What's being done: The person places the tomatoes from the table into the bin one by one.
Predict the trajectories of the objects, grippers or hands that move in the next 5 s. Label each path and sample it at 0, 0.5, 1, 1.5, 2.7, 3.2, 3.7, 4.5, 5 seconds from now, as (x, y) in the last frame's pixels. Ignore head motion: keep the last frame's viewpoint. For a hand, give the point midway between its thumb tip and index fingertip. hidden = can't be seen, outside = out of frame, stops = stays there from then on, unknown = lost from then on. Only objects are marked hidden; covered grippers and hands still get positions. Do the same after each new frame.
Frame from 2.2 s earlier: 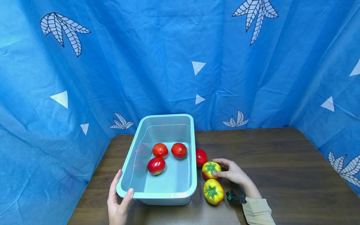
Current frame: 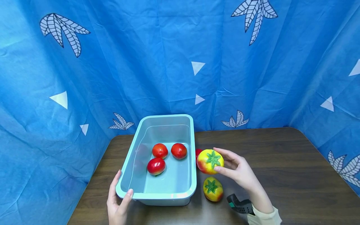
yellow-red tomato with green stem: (210, 162) (203, 166) (197, 170) (191, 173) (178, 178) (149, 188) stops
right hand: (216, 159) (208, 163) (203, 166) (196, 169) (190, 175) (192, 176) (200, 176) (204, 184) (207, 189)

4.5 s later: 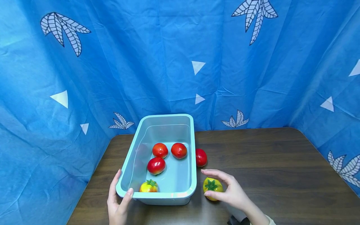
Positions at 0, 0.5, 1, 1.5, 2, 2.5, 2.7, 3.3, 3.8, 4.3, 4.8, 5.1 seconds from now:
yellow-red tomato with green stem: (213, 188) (213, 188) (216, 186) (215, 186) (215, 183) (219, 175) (217, 173) (204, 168) (190, 170) (180, 177) stops
right hand: (204, 183) (207, 189) (208, 187) (208, 186) (209, 182) (213, 174) (211, 171) (198, 166) (182, 170) (171, 178) stops

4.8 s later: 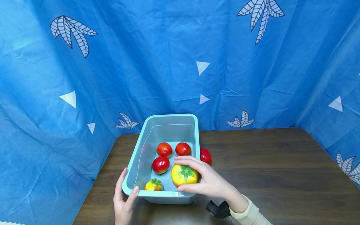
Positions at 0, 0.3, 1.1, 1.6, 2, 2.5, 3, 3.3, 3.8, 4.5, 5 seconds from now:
yellow-red tomato with green stem: (184, 176) (184, 176) (170, 176) stops
red tomato: (205, 156) (205, 156) (205, 156) (205, 156) (205, 156) (205, 156) (206, 156) (206, 155) (207, 155) (211, 151) (214, 147)
right hand: (176, 177) (177, 177) (185, 172) (198, 162) (205, 156) (205, 154) (203, 159) (203, 158) (203, 157) (209, 152) (213, 149)

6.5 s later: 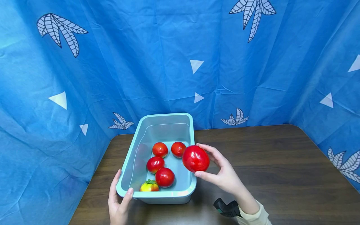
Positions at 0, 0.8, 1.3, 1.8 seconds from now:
red tomato: (196, 159) (185, 169) (180, 174) (177, 178)
right hand: (198, 160) (186, 171) (181, 175) (180, 175)

